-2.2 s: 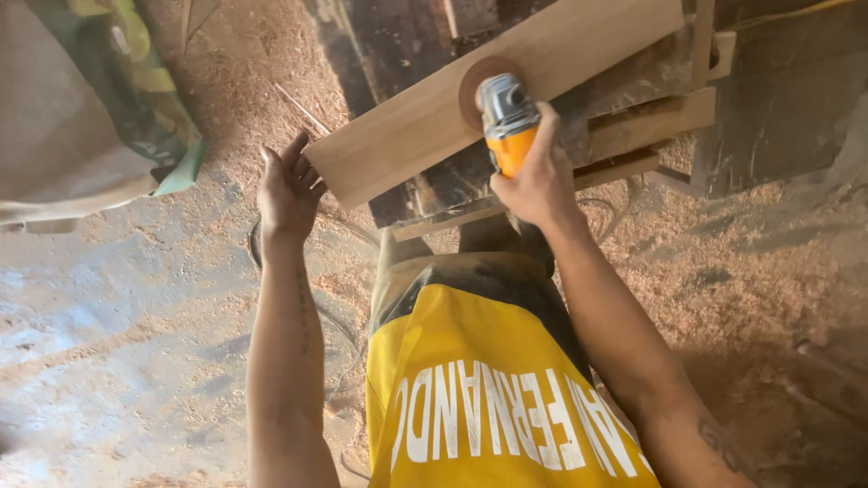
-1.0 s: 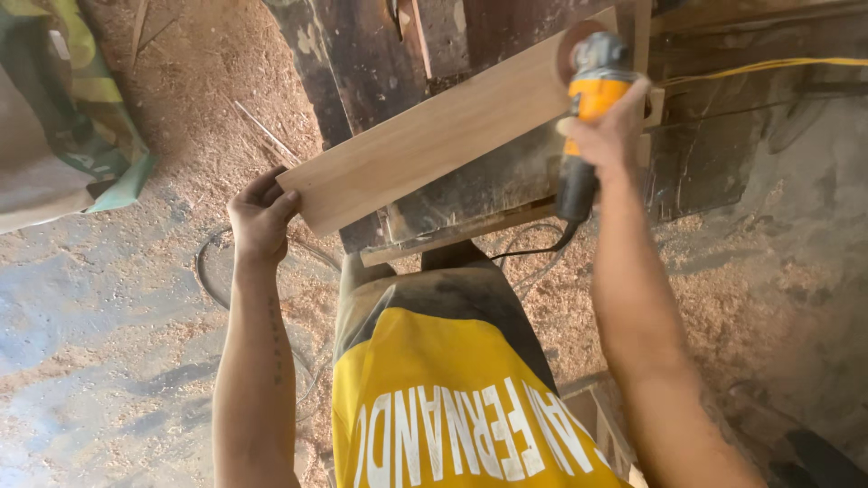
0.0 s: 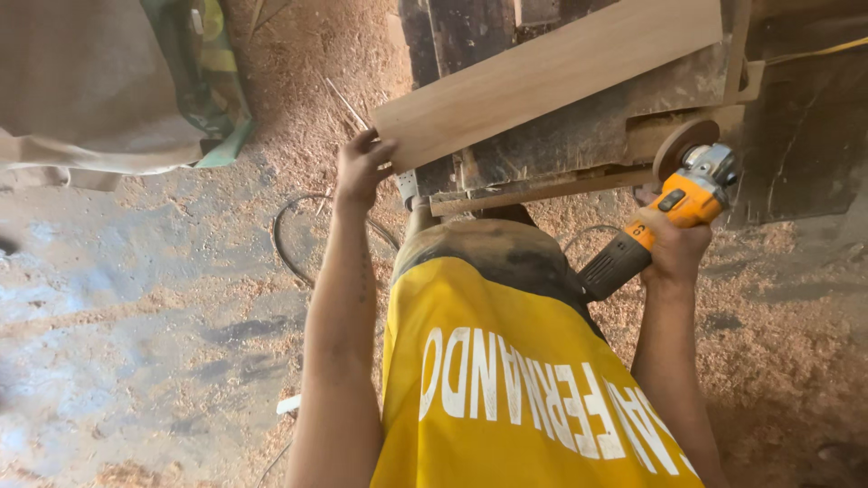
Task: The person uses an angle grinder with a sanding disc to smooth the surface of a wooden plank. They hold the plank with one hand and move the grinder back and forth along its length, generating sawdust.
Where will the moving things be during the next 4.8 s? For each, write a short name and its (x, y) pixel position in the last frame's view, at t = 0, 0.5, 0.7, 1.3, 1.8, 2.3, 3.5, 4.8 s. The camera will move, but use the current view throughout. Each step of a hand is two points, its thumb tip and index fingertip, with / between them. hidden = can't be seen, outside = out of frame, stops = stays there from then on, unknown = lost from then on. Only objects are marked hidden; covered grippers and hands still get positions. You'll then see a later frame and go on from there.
orange angle grinder: (674, 210) (669, 230) (682, 220) (690, 178) (567, 184) (494, 187) (659, 153) (565, 172)
light wooden plank: (549, 76) (551, 71) (563, 71) (582, 67) (564, 78) (559, 78) (584, 74) (609, 60)
left hand: (391, 140)/(385, 127) (399, 129)/(389, 109) (401, 116)/(386, 106) (408, 117)/(403, 111) (412, 135)/(416, 119) (425, 133)/(424, 114) (419, 130)/(422, 115) (422, 123)/(422, 114)
right hand: (644, 210)/(671, 186) (641, 235)/(655, 216) (651, 234)/(666, 206) (740, 179)/(687, 153) (602, 164)/(553, 157) (485, 171)/(476, 170) (672, 125)/(639, 123) (568, 154)/(545, 143)

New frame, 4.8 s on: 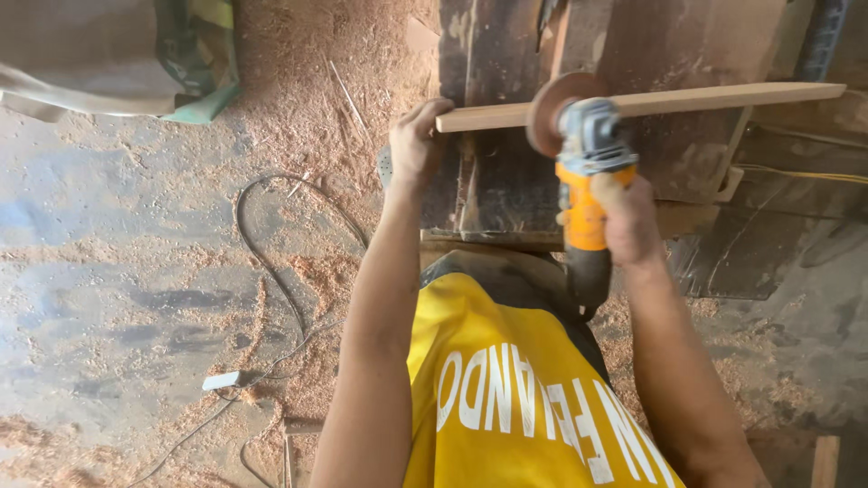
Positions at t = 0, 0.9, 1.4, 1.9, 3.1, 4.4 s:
orange angle grinder: (589, 192) (577, 196) (705, 198) (801, 204) (695, 277) (477, 158)
light wooden plank: (637, 104) (640, 93) (630, 110) (600, 123) (609, 93) (610, 78)
left hand: (447, 113)/(450, 103) (452, 107)/(459, 99) (447, 108)/(458, 100) (443, 107)/(451, 102) (452, 100)/(444, 83) (452, 100)/(448, 77)
right hand: (600, 176)/(573, 161) (575, 188)/(559, 183) (730, 179)/(692, 174) outside/(806, 175) (751, 271)/(705, 237) (478, 150)/(466, 146)

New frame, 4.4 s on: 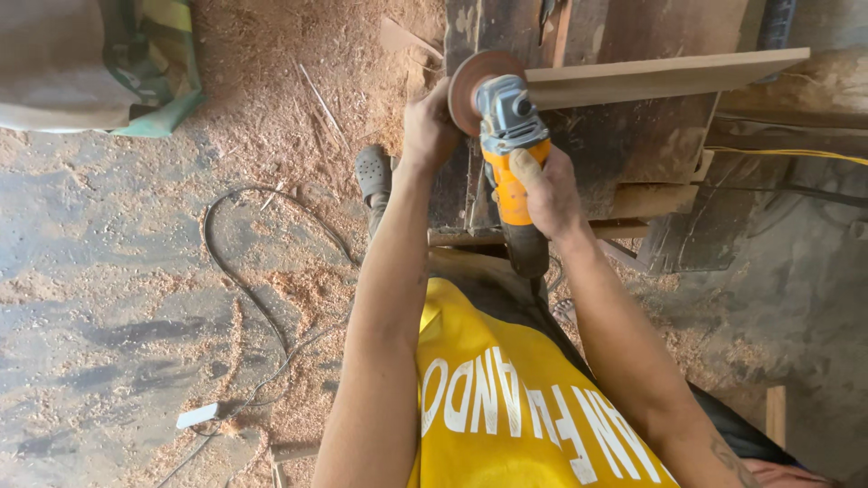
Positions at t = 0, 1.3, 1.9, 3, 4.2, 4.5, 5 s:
orange angle grinder: (513, 163) (773, 191) (703, 230) (533, 217) (733, 241) (698, 266) (699, 286)
light wooden plank: (631, 80) (615, 110) (644, 104) (619, 114) (589, 119) (598, 93) (641, 70)
left hand: (471, 105)/(469, 83) (461, 117)/(463, 103) (459, 111)/(468, 96) (458, 121)/(470, 102) (433, 123)/(447, 104) (442, 116)/(444, 90) (504, 106)/(492, 18)
right hand: (518, 155)/(497, 151) (844, 180)/(777, 163) (759, 214)/(693, 204) (537, 210)/(520, 213) (789, 233)/(734, 221) (757, 267)/(713, 241) (756, 291)/(713, 260)

